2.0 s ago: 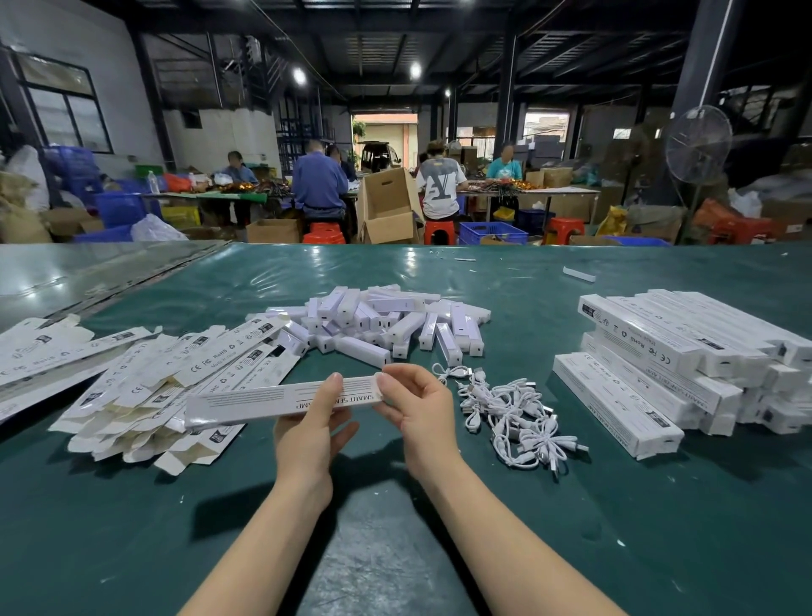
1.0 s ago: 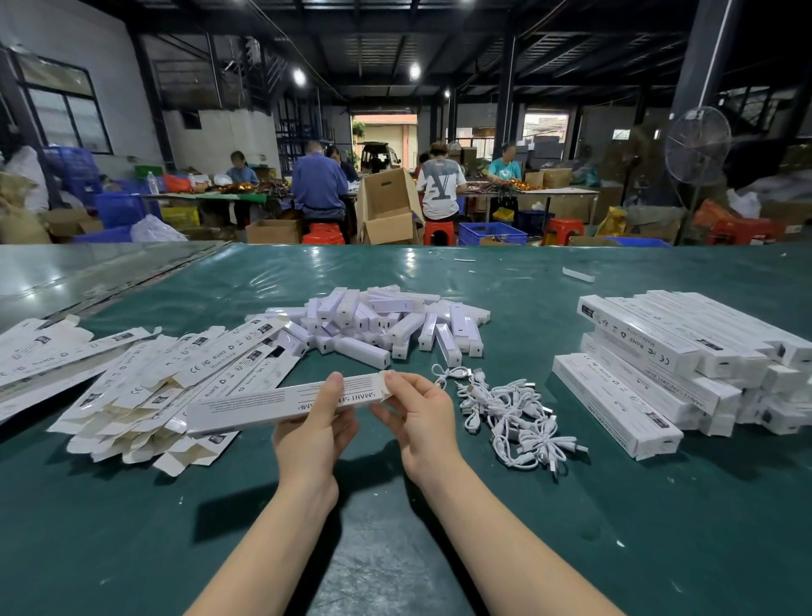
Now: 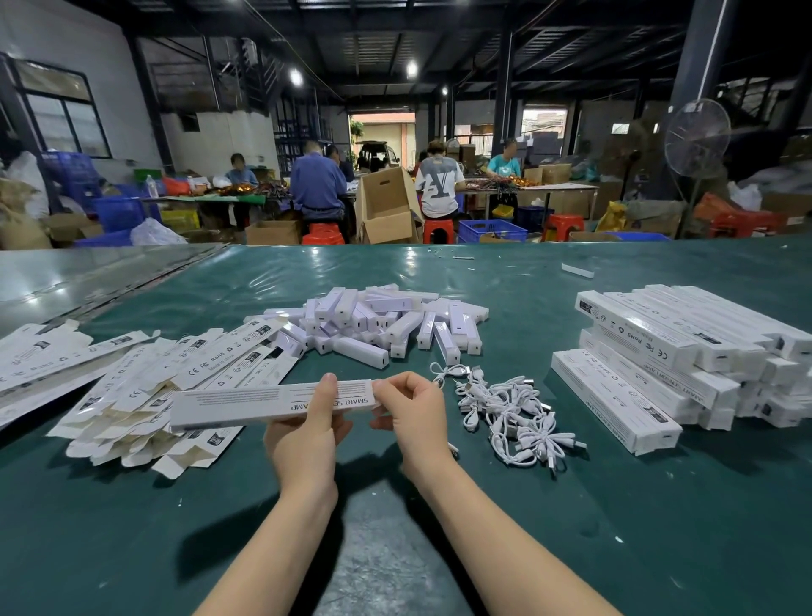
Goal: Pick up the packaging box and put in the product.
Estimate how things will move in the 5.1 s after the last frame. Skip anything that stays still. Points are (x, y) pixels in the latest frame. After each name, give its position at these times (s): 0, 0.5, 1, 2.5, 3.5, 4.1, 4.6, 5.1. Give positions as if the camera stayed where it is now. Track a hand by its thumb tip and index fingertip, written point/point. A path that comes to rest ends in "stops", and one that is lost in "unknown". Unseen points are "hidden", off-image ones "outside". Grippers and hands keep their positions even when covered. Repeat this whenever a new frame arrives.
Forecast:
long white lamp box: (273, 403) (256, 420) (279, 396) (632, 384) stops
long white lamp box: (221, 432) (221, 432) (221, 432) (293, 403) (425, 368) (430, 364) (428, 368) (426, 371)
left hand: (327, 373)/(325, 385) (301, 362)/(316, 374) (313, 362)/(328, 370) (269, 418)/(260, 415) (357, 407)/(360, 379) (348, 397)/(352, 391) (347, 386)/(338, 386) (341, 383)/(334, 382)
right hand: (371, 385)/(373, 393) (336, 396)/(332, 358) (349, 378)/(363, 335) (384, 404)/(367, 405) (415, 364)/(407, 362) (413, 369)/(401, 363) (408, 377)/(394, 369) (410, 380)/(391, 369)

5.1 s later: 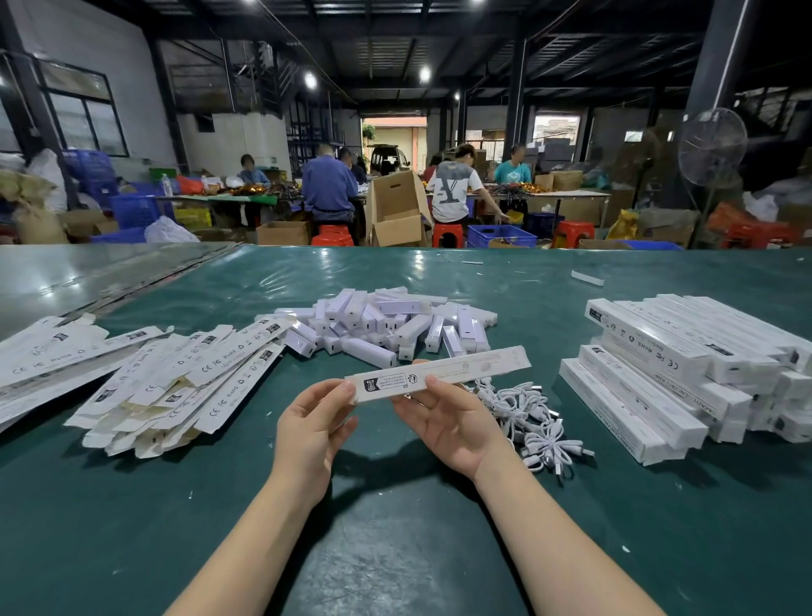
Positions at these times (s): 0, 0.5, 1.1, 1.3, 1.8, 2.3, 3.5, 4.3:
long white lamp box: (435, 373) (438, 373) (430, 370) (369, 384) (370, 412) (341, 395) (294, 389) (296, 390)
pale lilac stick lamp: (453, 342) (453, 342) (453, 342) (453, 342) (451, 341) (427, 348) (414, 365) (408, 372)
left hand: (350, 382)/(343, 382) (348, 377)/(347, 378) (387, 383)/(360, 363) (333, 375)/(352, 379) (366, 388)/(341, 359) (336, 377)/(329, 379) (282, 360)/(290, 373) (284, 364)/(292, 381)
right hand: (419, 382)/(400, 370) (415, 384)/(401, 364) (389, 383)/(391, 357) (345, 411)/(344, 382) (419, 378)/(447, 362) (443, 340)/(457, 341) (433, 361)/(438, 356) (427, 379)/(442, 363)

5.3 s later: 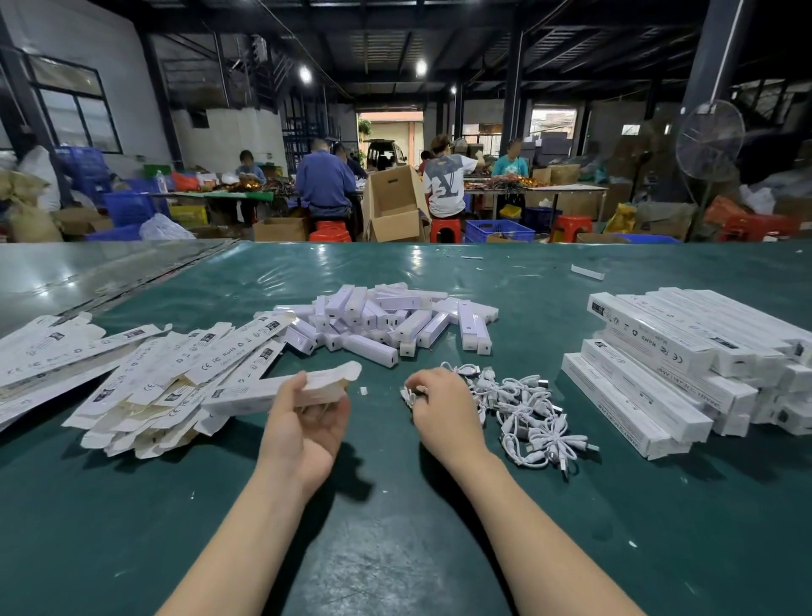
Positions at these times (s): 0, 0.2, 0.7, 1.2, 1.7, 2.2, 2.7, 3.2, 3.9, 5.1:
long white lamp box: (279, 392) (299, 391) (283, 395) (286, 395) (282, 392) (293, 392) (303, 392) (314, 397) (307, 402) (319, 401)
bundled white USB cable: (409, 398) (405, 405) (415, 404) (417, 411) (406, 419) (408, 419) (401, 390) (396, 412) (386, 396) hidden
left hand: (314, 368)/(328, 373) (326, 367)/(342, 377) (320, 371)/(330, 375) (306, 373)/(326, 366) (291, 369)/(320, 365) (300, 368)/(333, 373) (315, 369)/(344, 377) (341, 375)/(360, 387) (328, 373)/(350, 383) (357, 384)/(372, 389)
right hand: (423, 395)/(404, 384) (420, 405)/(393, 382) (411, 400)/(396, 386) (421, 400)/(406, 398) (411, 410)/(400, 407) (396, 415)/(402, 408) (388, 393)/(399, 384) (389, 403)/(384, 387) (381, 397)/(388, 390) (394, 400)/(394, 384)

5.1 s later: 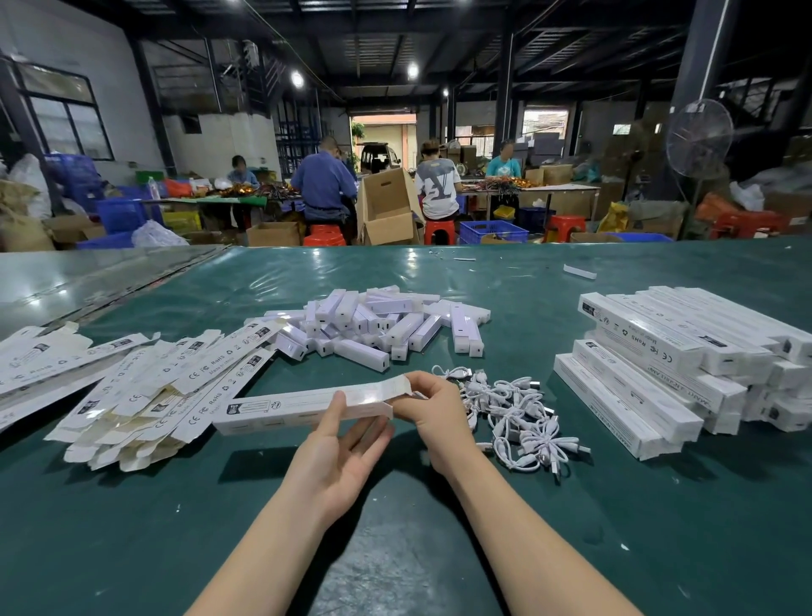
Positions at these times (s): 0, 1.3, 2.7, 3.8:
long white lamp box: (308, 408) (262, 402) (262, 395) (245, 399)
left hand: (346, 390)/(363, 395) (345, 383)/(339, 402) (348, 389)/(355, 386) (340, 391)/(342, 393)
right hand: (384, 406)/(383, 389) (360, 410)/(344, 413) (357, 404)/(362, 389) (345, 412)/(334, 404)

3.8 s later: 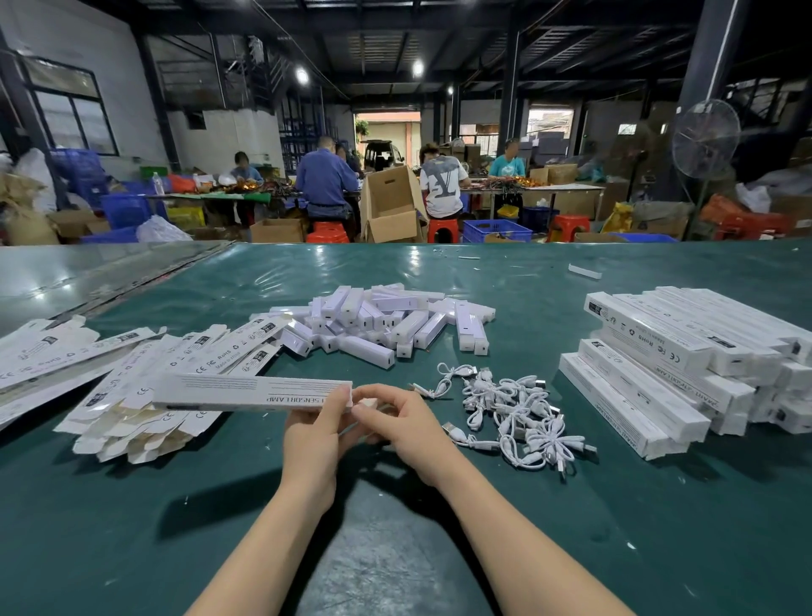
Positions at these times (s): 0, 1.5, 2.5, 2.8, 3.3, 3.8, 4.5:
long white lamp box: (254, 392) (273, 401) (281, 390) (335, 380) (554, 352) (638, 363) (638, 363)
long white lamp box: (247, 368) (247, 368) (247, 368) (247, 368) (247, 368) (247, 368) (219, 389)
left hand: (346, 387)/(349, 388) (358, 388)/(357, 387) (339, 368)/(371, 380) (300, 376)/(306, 388) (330, 374)/(358, 396) (347, 385)/(363, 403) (252, 414)/(222, 383)
right hand: (351, 407)/(340, 399) (368, 394)/(369, 398) (354, 387)/(345, 368) (378, 373)/(386, 361) (520, 332)/(512, 334) (519, 351)/(522, 327) (376, 430)/(366, 423)

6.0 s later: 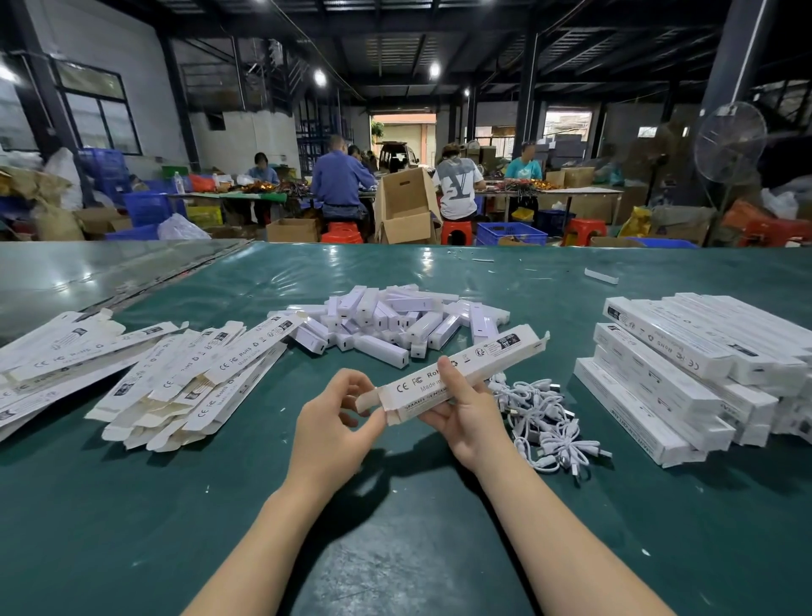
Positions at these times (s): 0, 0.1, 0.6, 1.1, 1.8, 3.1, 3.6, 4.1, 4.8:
long white lamp box: (457, 373) (458, 372) (451, 375) (464, 368) (457, 368) (459, 370) (298, 380) (322, 395) (320, 384)
pale lilac stick lamp: (381, 351) (381, 351) (381, 351) (381, 351) (381, 351) (381, 351) (381, 351) (381, 351) (433, 365)
left hand: (384, 410)/(377, 397) (382, 408)/(374, 398) (387, 441)/(389, 415) (412, 422)/(415, 422) (390, 388)/(385, 392) (387, 376)/(374, 349) (265, 378)/(294, 368) (318, 373)/(333, 369) (334, 370)/(344, 375)
right hand: (430, 362)/(432, 364) (429, 362)/(431, 365) (426, 362)/(427, 372) (444, 350)/(439, 369) (428, 362)/(422, 370) (408, 371)/(398, 369) (377, 397)/(388, 396) (368, 380)/(391, 364) (427, 369)/(451, 327)

